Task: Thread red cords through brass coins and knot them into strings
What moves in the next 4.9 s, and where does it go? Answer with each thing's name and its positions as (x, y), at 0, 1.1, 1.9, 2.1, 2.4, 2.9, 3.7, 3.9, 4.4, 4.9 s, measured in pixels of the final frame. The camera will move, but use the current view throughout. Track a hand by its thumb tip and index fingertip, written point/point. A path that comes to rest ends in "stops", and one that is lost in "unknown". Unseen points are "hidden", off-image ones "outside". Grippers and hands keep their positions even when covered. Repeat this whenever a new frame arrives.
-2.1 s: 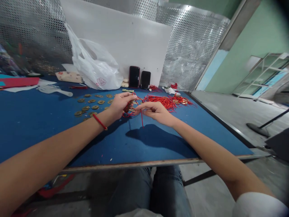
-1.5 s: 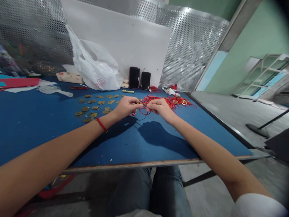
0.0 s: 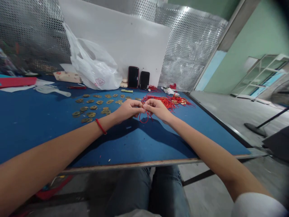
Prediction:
red cord strung with brass coins: (142, 111) (141, 111) (142, 110) (142, 110) (142, 110) (143, 113) (136, 114) (137, 113) (136, 111) (136, 113)
left hand: (146, 110)/(143, 113) (145, 110)/(143, 111) (146, 112)/(142, 113) (146, 111)/(142, 113) (147, 111)/(143, 113) (148, 115)/(145, 116) (147, 110)/(143, 113) (146, 109)/(142, 111) (143, 103)/(143, 105) (143, 105)/(144, 108)
right hand: (141, 105)/(145, 108) (141, 105)/(145, 108) (144, 108)/(145, 111) (145, 107)/(146, 110) (144, 105)/(145, 107) (143, 109)/(145, 111) (152, 101)/(152, 94) (141, 114)/(142, 112) (148, 96)/(149, 106) (144, 101)/(148, 111)

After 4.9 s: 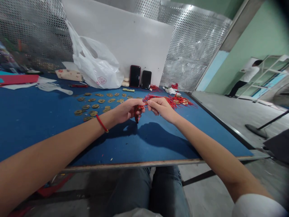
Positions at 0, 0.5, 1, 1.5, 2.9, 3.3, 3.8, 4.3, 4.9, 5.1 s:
red cord strung with brass coins: (138, 113) (140, 110) (138, 111) (138, 110) (146, 100) (143, 107) (144, 104) stops
left hand: (146, 104)/(146, 107) (146, 104)/(147, 107) (146, 102)/(144, 108) (147, 102)/(143, 110) (142, 98)/(141, 104) (146, 104)/(144, 110) (146, 103)/(143, 108) (147, 105)/(142, 113) (145, 103)/(145, 109) (145, 104)/(145, 110)
right hand: (147, 101)/(150, 111) (149, 96)/(151, 107) (156, 88)/(159, 100) (158, 96)/(161, 104) (156, 96)/(152, 100) (145, 106)/(146, 114) (147, 104)/(142, 107) (146, 102)/(145, 105) (150, 103)/(148, 105) (149, 103)/(147, 105)

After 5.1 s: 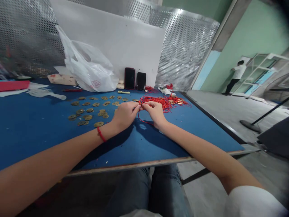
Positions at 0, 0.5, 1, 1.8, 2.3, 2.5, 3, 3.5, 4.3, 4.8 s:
red cord strung with brass coins: (140, 105) (140, 108) (139, 107) (137, 110) (136, 111) (136, 111) (133, 111) (136, 109) (136, 105) (136, 108)
left hand: (140, 106)/(139, 112) (139, 110)/(139, 115) (137, 111)/(136, 112) (144, 104)/(141, 108) (143, 101)/(137, 107) (142, 101)/(137, 106) (139, 100)/(137, 102) (140, 101)/(140, 103) (141, 103)/(138, 103) (141, 105)/(138, 106)
right hand: (143, 105)/(142, 107) (141, 108)/(143, 111) (140, 107)/(143, 113) (141, 107)/(145, 113) (141, 102)/(143, 108) (141, 101)/(142, 105) (136, 110)/(139, 113) (137, 102)/(137, 109) (140, 102)/(138, 106) (140, 104)/(139, 108)

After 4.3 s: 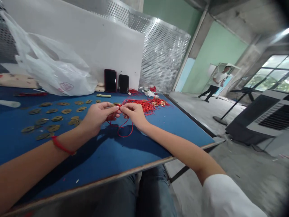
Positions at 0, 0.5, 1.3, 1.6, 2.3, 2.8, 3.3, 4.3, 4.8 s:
right hand: (120, 108)/(119, 111) (121, 110)/(120, 114) (123, 107)/(125, 110) (115, 114)/(117, 115) (118, 111)/(120, 108) (117, 112)/(125, 115) (121, 111)/(120, 115) stops

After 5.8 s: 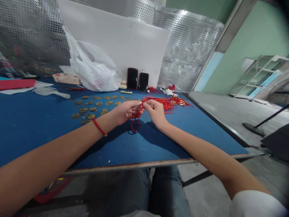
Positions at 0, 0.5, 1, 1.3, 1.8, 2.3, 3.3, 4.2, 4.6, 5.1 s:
red cord strung with brass coins: (138, 111) (137, 109) (144, 111) (142, 114) (141, 113) (142, 108) (139, 110) (139, 110) (139, 111) (138, 108)
left hand: (142, 104)/(143, 106) (144, 107)/(142, 107) (146, 109)/(141, 107) (147, 111)/(143, 109) (146, 110)/(142, 108) (147, 111)/(144, 109) (147, 106)/(143, 109) (149, 110)/(142, 113) (150, 113)/(144, 113) (146, 106)/(141, 107)

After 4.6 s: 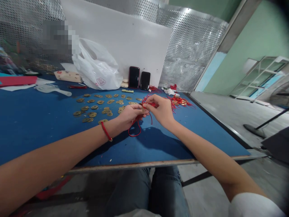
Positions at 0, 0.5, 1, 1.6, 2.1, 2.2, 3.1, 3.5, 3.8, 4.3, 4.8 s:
left hand: (152, 112)/(146, 112) (149, 106)/(143, 106) (150, 105)/(145, 105) (149, 107)/(146, 106) (148, 103)/(146, 106) (147, 103)/(145, 105) (145, 102)/(143, 104) (147, 106)/(145, 105) stops
right hand: (144, 104)/(146, 104) (146, 104)/(142, 102) (147, 101)/(144, 101) (146, 104)/(145, 106) (146, 104)/(144, 105) (146, 103)/(144, 104) (142, 105)/(145, 108) (141, 105)/(141, 110) (143, 106)/(146, 103) (141, 106)/(140, 111) (144, 106)/(144, 109)

